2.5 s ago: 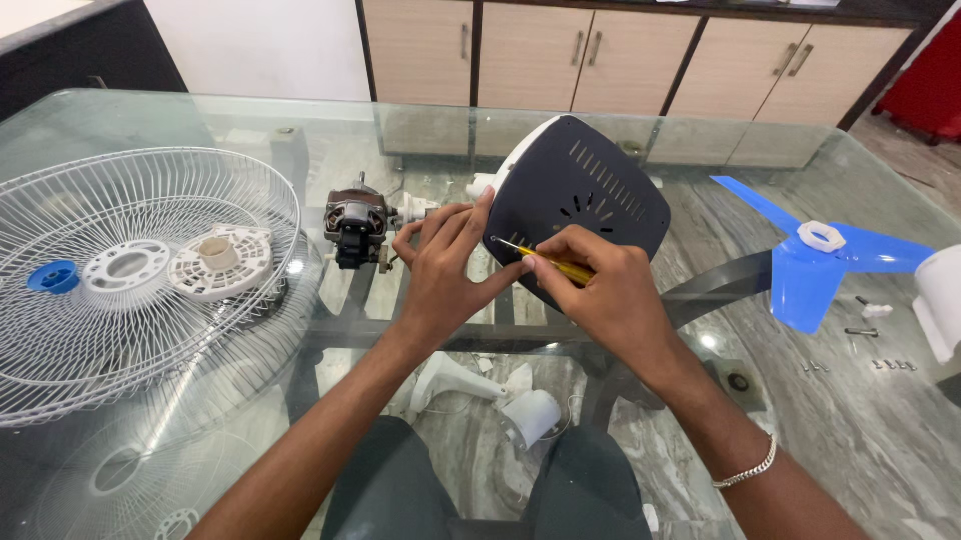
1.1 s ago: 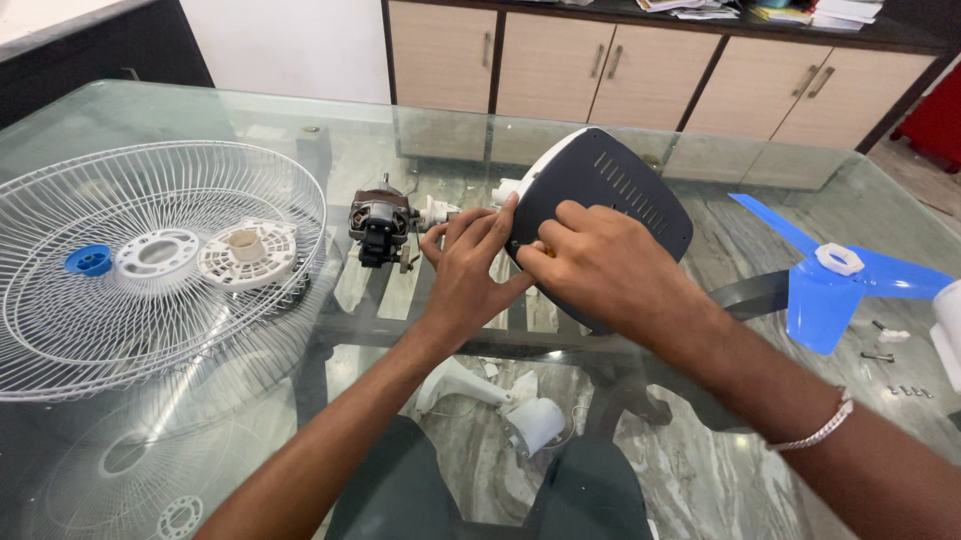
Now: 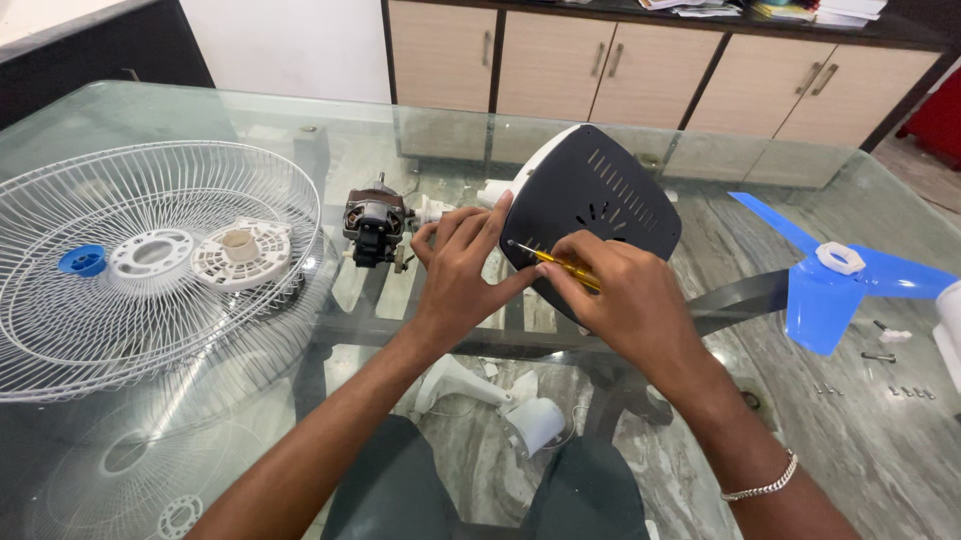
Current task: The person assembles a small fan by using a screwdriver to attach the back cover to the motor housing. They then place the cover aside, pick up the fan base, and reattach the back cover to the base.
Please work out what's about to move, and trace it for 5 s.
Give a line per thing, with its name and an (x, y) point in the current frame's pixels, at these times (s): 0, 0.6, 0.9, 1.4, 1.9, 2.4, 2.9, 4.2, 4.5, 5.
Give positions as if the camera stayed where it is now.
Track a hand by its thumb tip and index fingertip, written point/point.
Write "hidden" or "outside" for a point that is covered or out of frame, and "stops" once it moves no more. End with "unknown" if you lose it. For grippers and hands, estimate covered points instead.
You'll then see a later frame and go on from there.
yellow screwdriver: (562, 266) (560, 263) (554, 264) (549, 242) (577, 245) (561, 264) (555, 259) stops
right hand: (544, 271)/(562, 255) (542, 275)/(558, 256) (539, 276)/(556, 263) (564, 255)/(559, 248) (557, 247)/(577, 236) (546, 264)/(565, 252) (542, 265)/(559, 259) stops

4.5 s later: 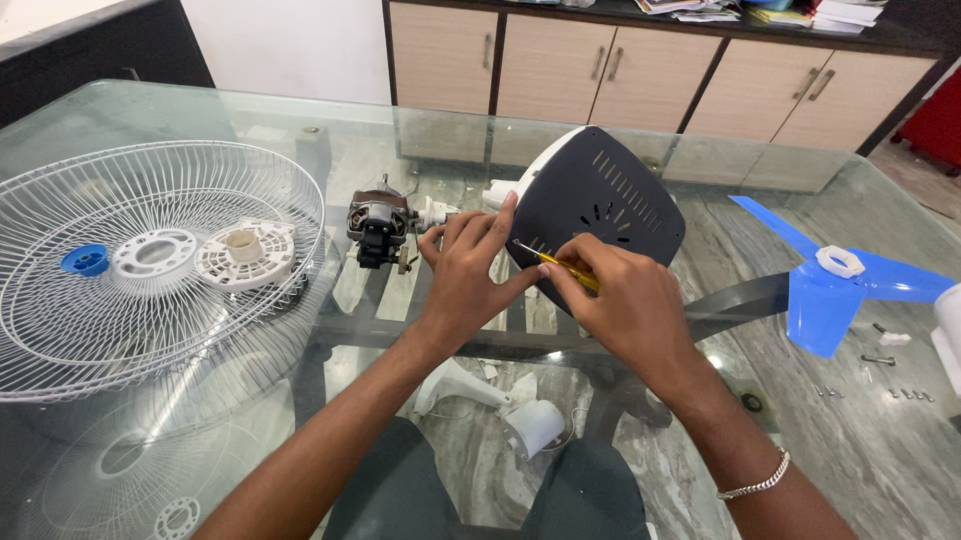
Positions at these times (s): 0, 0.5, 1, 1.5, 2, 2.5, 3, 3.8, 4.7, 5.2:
yellow screwdriver: (562, 266) (556, 261) (535, 253) (569, 248) (564, 263) (562, 264) (561, 266) (580, 239) (569, 265) (559, 261)
right hand: (545, 273)/(565, 261) (545, 268)/(561, 261) (553, 263)/(548, 245) (557, 256)/(579, 244) (548, 262)/(564, 261) (546, 265)/(561, 264) (543, 266)/(561, 262) (562, 243)/(581, 230) (549, 263)/(563, 263) (547, 270)/(563, 258)

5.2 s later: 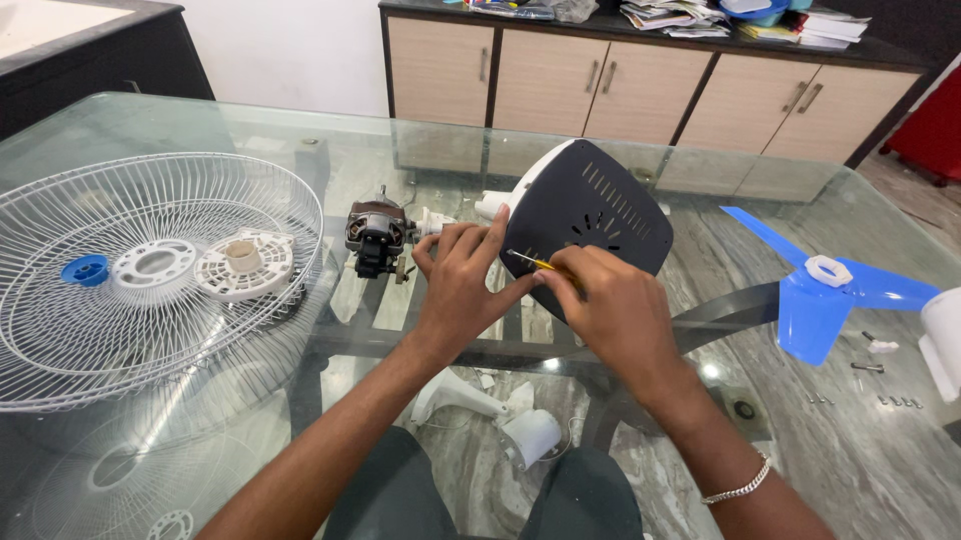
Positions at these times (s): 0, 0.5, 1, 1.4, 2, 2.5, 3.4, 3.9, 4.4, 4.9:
yellow screwdriver: (553, 270) (549, 258) (558, 274) (564, 278) (564, 277) (545, 265) (678, 294) (707, 336) (711, 349) (716, 364)
right hand: (541, 278)/(557, 267) (549, 274)/(561, 261) (543, 276)/(555, 267) (543, 273)/(551, 270) (543, 272)/(550, 270) (548, 276)/(552, 258) (654, 296)/(676, 288) (691, 344)/(710, 345) (681, 320)/(701, 314) (565, 265)/(577, 248)

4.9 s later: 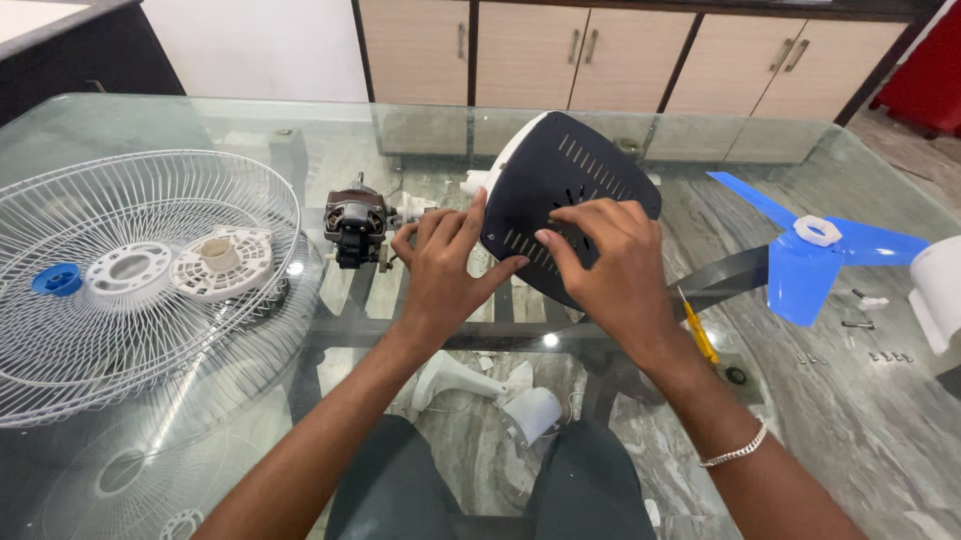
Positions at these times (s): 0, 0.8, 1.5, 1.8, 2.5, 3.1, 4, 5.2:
fan base with black vented cover and attached motor: (571, 210) (574, 209) (574, 209) (571, 210) (566, 218) (524, 228) (513, 234) (517, 234)
small metal screw: (491, 235) (489, 230) (490, 235) (499, 219) (686, 254) (697, 271) (744, 297) (817, 338)
left hand: (523, 268)/(481, 193) (507, 260)/(482, 192) (501, 259)/(482, 193) (516, 263)/(479, 193) (510, 269)/(474, 178) (498, 249)/(418, 168) (617, 293)/(617, 240) (610, 297)/(611, 249)
right hand: (543, 239)/(554, 221) (488, 232)/(504, 242) (490, 243)/(496, 239) (501, 223)/(505, 214) (697, 265)/(693, 250) (711, 278)/(709, 267) (753, 306)/(750, 300) (818, 344)/(821, 332)

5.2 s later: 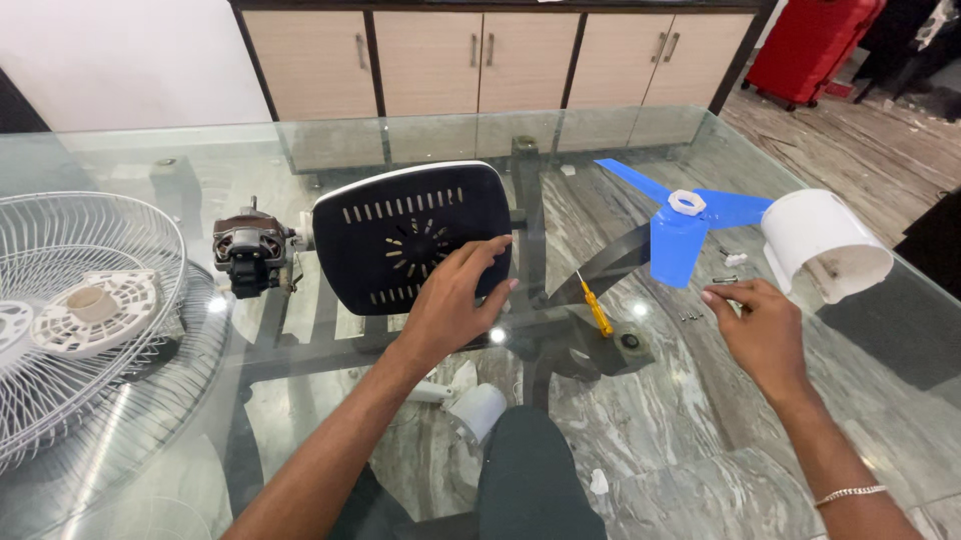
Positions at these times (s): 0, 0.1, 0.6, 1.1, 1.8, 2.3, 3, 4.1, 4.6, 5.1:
yellow screwdriver: (596, 306) (596, 306) (596, 306) (596, 306) (596, 306) (603, 318) (582, 309) (605, 324) (582, 255) (501, 123)
left hand: (513, 286)/(506, 240) (508, 283)/(503, 237) (414, 280)/(404, 236) (355, 273)/(294, 221) (365, 282)/(325, 239) (365, 285)/(326, 240) (360, 214)/(331, 192) (363, 215)/(327, 196) (367, 208)/(333, 171) (419, 217)/(393, 161)
right hand: (705, 297)/(706, 286) (681, 285)/(683, 274) (528, 226)/(530, 217) (444, 223)/(447, 217) (547, 246)/(562, 241) (591, 321)/(612, 312) (492, 189)/(504, 165) (579, 310)/(599, 277) (591, 265)/(594, 248) (517, 135)/(530, 111)

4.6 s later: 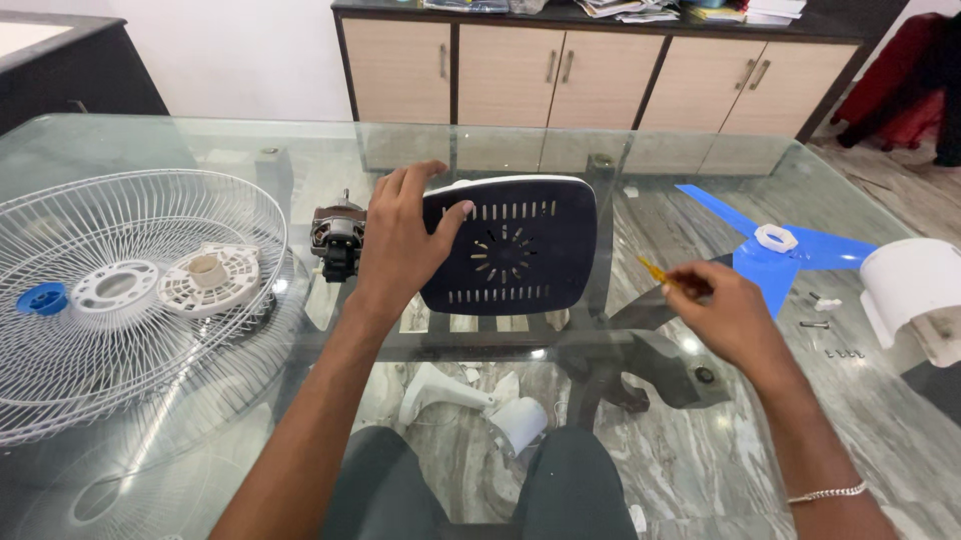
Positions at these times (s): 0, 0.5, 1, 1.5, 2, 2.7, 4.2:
yellow screwdriver: (664, 278) (612, 140) (630, 118) (591, 120) (571, 110) (580, 120) (554, 117)
left hand: (464, 207)/(439, 170) (509, 221)/(493, 166) (503, 227)/(493, 177) (509, 235)/(499, 171) (502, 235)/(496, 173) stops
right hand: (668, 290)/(671, 273) (616, 154)/(631, 132) (647, 122)/(660, 110) (602, 104)/(605, 87) (589, 91)/(576, 79) (599, 109)/(589, 92) (570, 97)/(558, 98)

